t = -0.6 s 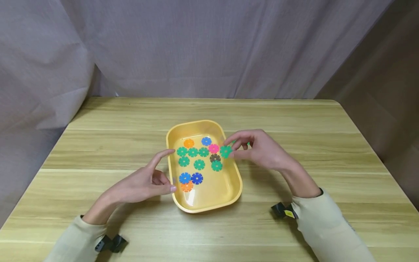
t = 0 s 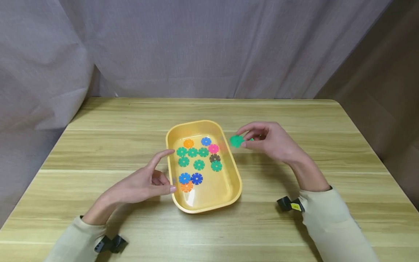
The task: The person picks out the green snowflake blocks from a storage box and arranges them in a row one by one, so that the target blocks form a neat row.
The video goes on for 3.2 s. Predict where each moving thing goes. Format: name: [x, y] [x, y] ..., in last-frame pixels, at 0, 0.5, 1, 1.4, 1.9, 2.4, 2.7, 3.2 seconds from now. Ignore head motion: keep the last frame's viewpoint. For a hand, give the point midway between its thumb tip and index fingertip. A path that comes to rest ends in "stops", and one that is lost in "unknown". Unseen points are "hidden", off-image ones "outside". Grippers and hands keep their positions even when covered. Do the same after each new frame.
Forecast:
green snowflake block: [238, 141] [253, 131] [263, 128] [267, 130] [270, 135] [272, 138] stops
right hand: [247, 139] [262, 130] [271, 126] [276, 128] [277, 133] [278, 136] stops

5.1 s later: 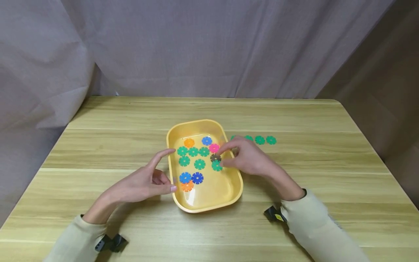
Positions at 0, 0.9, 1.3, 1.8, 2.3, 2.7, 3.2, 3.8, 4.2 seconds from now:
green snowflake block: [217, 166] [217, 166] [217, 165] [219, 165] [224, 155] [228, 146] [234, 143] [245, 138] [254, 136]
right hand: [226, 159] [221, 165] [223, 165] [227, 163] [231, 157] [239, 147] [243, 140] [250, 137] [259, 136]

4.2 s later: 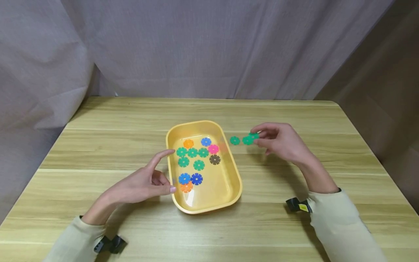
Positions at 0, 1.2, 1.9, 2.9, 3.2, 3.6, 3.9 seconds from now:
green snowflake block: [253, 137] [280, 132] [282, 136] [281, 140] [281, 141] [281, 141] hidden
right hand: [259, 137] [285, 132] [288, 135] [287, 139] [289, 136] [283, 129] [262, 131]

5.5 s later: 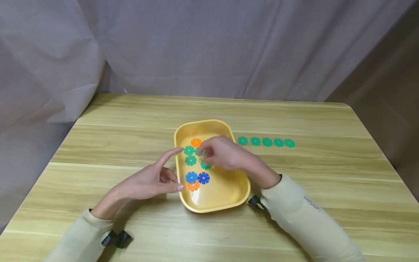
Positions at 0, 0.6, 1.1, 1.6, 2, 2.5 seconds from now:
green snowflake block: [206, 165] [205, 165] [206, 162] [205, 158] [205, 151] [212, 143]

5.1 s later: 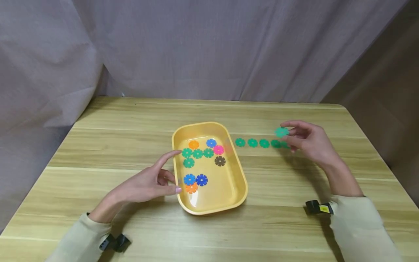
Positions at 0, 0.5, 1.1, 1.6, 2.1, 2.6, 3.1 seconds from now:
green snowflake block: [282, 132] [292, 132] [298, 137] [299, 142] stops
right hand: [288, 133] [297, 132] [302, 137] [304, 141] stops

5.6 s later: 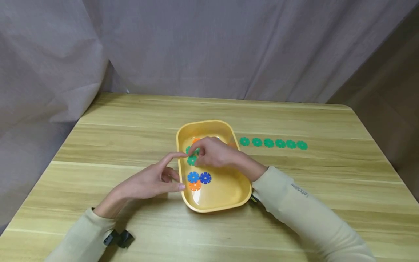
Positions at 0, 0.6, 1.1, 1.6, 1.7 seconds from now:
green snowflake block: [192, 160] [193, 160] [196, 161] [196, 152] [197, 148]

